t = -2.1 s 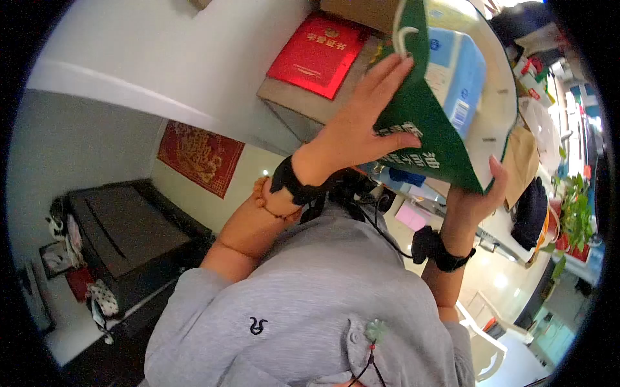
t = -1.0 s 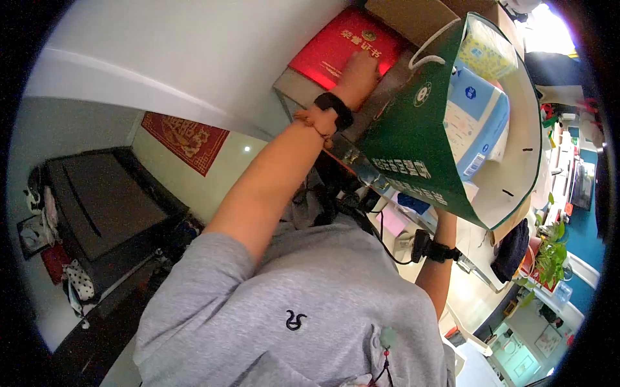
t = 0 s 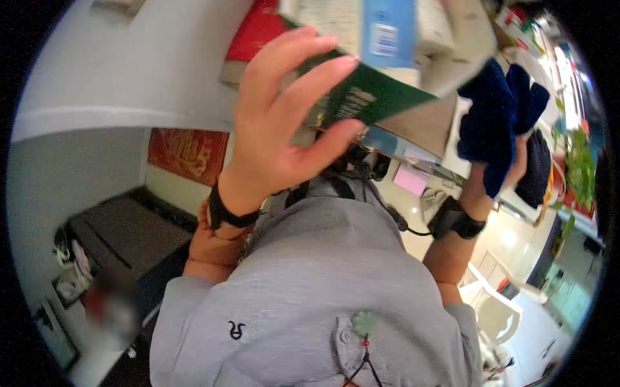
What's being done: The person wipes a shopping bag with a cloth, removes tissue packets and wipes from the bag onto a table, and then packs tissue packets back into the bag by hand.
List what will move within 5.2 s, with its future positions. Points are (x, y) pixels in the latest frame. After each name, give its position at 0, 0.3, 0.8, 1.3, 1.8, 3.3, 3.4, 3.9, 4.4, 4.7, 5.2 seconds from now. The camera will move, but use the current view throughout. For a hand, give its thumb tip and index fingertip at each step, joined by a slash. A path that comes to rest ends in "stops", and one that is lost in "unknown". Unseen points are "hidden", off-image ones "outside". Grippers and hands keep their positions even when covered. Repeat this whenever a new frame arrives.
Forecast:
green paper shopping bag: (387, 58) (348, 27) (357, 37) (363, 51) (375, 34) (366, 50) (366, 50) (354, 64) (355, 62) (354, 49) (345, 49)
dark blue cloth: (496, 116) (439, 87) (416, 70) (492, 62) (432, 68) (403, 160) (395, 161) (344, 36) (274, 50) (318, 75) (375, 104)
left hand: (350, 118)/(342, 57) (423, 91)/(401, 88) (370, 98)/(346, 112) (378, 113)/(358, 116) (379, 103)/(358, 108) (372, 194)/(356, 182) (354, 153)/(335, 124) (386, 90)/(373, 57) (291, 42)/(261, 7) (339, 117)/(345, 113) (356, 119)/(372, 108)
right hand: (515, 130)/(508, 100) (396, 110)/(407, 82) (389, 103)/(413, 48) (475, 7)/outside (398, 77)/(391, 62) (373, 180)/(382, 153) (365, 175)/(370, 152) (396, 72)/(392, 64) (390, 66)/(389, 60) (385, 66)/(387, 60) (392, 66)/(403, 61)

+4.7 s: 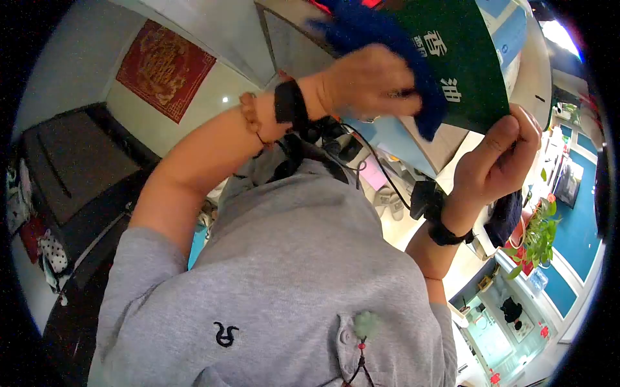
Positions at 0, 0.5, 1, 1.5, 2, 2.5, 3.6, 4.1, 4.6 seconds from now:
green paper shopping bag: (465, 63) (451, 55) (467, 69) (482, 89) (481, 89) (482, 97) (487, 101) stops
dark blue cloth: (397, 53) (418, 106) (420, 34) (406, 46) (400, 64) (475, 20) (420, 38) (420, 49) (420, 49)
blue and white Manhua tissue pack: (506, 34) (506, 34) (506, 34) (506, 34) (506, 34) (506, 34) (520, 114) hidden outside
left hand: (397, 106)/(409, 107) (390, 110)/(413, 108) (436, 60)/(435, 11) (407, 66)/(419, 38) (400, 64)/(403, 52) (485, 22)/(497, 21) (441, 0)/(440, 4) (500, 58)/(508, 26) unknown
right hand: (508, 112)/(504, 103) (499, 108)/(506, 109) (509, 130)/(512, 130) (493, 149)/(513, 153) (508, 156)/(513, 173) (493, 154)/(506, 177) (525, 131)/(557, 123) unknown

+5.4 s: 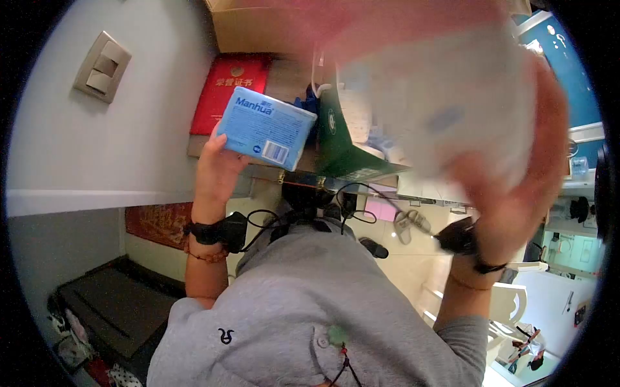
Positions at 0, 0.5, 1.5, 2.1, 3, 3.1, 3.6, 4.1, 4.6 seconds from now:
blue and white Manhua tissue pack: (266, 128) (246, 121) (219, 113) (205, 116) (214, 122) (210, 129) (219, 117) (211, 119) (202, 113)
pink and white tissue pack: (426, 82) (222, 140) (250, 100) (238, 99) (233, 96) (228, 103) (244, 90) (227, 92) (225, 86)
left hand: (216, 135)/(234, 119) (187, 143)/(210, 127) (220, 117)/(195, 106) (230, 138)/(204, 114) (208, 153)/(201, 147) (198, 152)/(192, 147) (213, 135)/(215, 133) (214, 132)/(212, 131) (252, 115)/(262, 87)
right hand: (448, 137)/(497, 39) (251, 172)/(237, 129) (241, 131)/(276, 94) (234, 126)/(258, 90) (233, 126)/(249, 89) (232, 131)/(243, 92) (248, 109)/(265, 78) (234, 123)/(247, 85) (439, 77)/(436, 32)

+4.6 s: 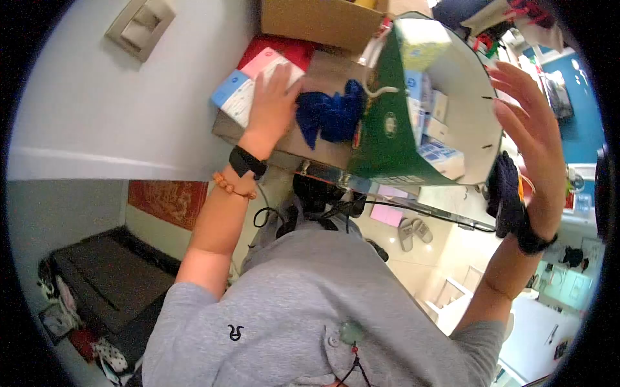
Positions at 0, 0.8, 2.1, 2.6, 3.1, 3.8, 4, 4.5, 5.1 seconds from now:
dark blue cloth: (329, 114) (329, 114) (329, 114) (342, 108) (379, 220) (460, 195) stops
pink and white tissue pack: (266, 68) (257, 56) stops
yellow patterned tissue pack: (422, 43) (466, 41) (261, 107) (278, 131) (314, 126) (324, 123) (325, 123) (335, 124) (335, 124)
blue and white Manhua tissue pack: (415, 100) (415, 100) (415, 100) (415, 100) (415, 100) (415, 100) (415, 100) (469, 94) (315, 64)
left hand: (290, 102)/(306, 75) (313, 94)/(296, 52) (227, 113)/(231, 102) (245, 127)/(245, 111) (281, 123)/(281, 110) (324, 143)/(326, 114) (325, 148)/(328, 115) (339, 154)/(326, 105) (328, 73)/(261, 38)
right hand: (497, 109)/(499, 67) (493, 60)/(493, 18) (285, 104)/(296, 91) (333, 131)/(337, 107) (417, 222)/(413, 216) (509, 140)/(519, 107) (460, 103)/(453, 72) (486, 66)/(488, 66) (378, 65)/(385, 23)

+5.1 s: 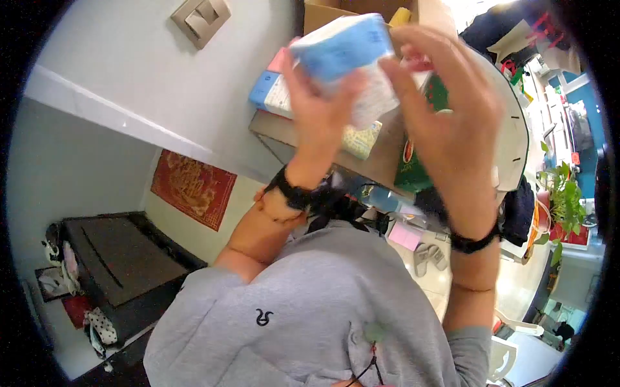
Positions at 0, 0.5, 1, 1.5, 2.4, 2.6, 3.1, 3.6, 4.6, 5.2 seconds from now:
yellow patterned tissue pack: (360, 138) (360, 138) (360, 138) (360, 138) (360, 138) (360, 138) (348, 122) (384, 111) stops
blue and white Manhua tissue pack: (349, 68) (275, 89) (274, 79) stops
small light blue floral tissue pack: (479, 172) (479, 172) (479, 172) (477, 167) (386, 136) (351, 132) (311, 132) (329, 146) (361, 126) (361, 126)
small lavender tissue pack: (463, 109) (463, 109) (463, 109) (463, 109) (463, 109) (463, 109) (463, 109) (463, 109) (463, 109) (450, 103)
left hand: (359, 75)/(306, 43) (260, 88)/(255, 86) (302, 93)/(264, 73) (454, 181)/(482, 171) (374, 179)/(352, 95) (348, 166)/(317, 103) (292, 126)/(312, 129) (312, 132)/(328, 147) (402, 161)/(419, 120) (428, 174)/(465, 152)
right hand: (395, 65)/(399, 33) (296, 89)/(299, 90) (318, 108)/(327, 73) (483, 187)/(485, 158) (398, 175)/(430, 108) (363, 162)/(385, 107) (349, 145)/(368, 112) (341, 151)/(337, 121) (495, 112)/(490, 95) (444, 123)/(435, 96)

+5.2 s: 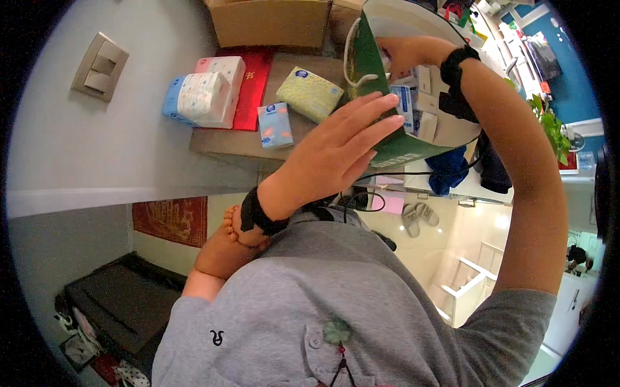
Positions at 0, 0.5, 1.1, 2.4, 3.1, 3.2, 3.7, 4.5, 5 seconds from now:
small light blue floral tissue pack: (275, 125) (275, 125) hidden (269, 123) (277, 130) (269, 140) (269, 140) (269, 140) hidden
small lavender tissue pack: (386, 62) (402, 19) (274, 121) (300, 131) (298, 132) (297, 130) (297, 130) (297, 130) hidden
small light blue floral tissue pack: (403, 104) (403, 104) (403, 104) (403, 104) (403, 104) (403, 104) (407, 94) (486, 48) (305, 146)
left hand: (367, 153)/(401, 118) (354, 151)/(364, 98) (268, 128)/(256, 104) (274, 144)/(260, 122) (297, 141)/(293, 112) (304, 149)/(306, 114) (395, 166)/(433, 132) (358, 161)/(363, 101) (286, 148)/(289, 111)
right hand: (384, 85)/(368, 58) (416, 9)/outside (290, 150)/(314, 80) (297, 139)/(309, 132) (302, 152)/(313, 118) (315, 185)/(312, 143) (414, 96)/(393, 74) (487, 106)/(491, 59) (338, 168)/(347, 124)

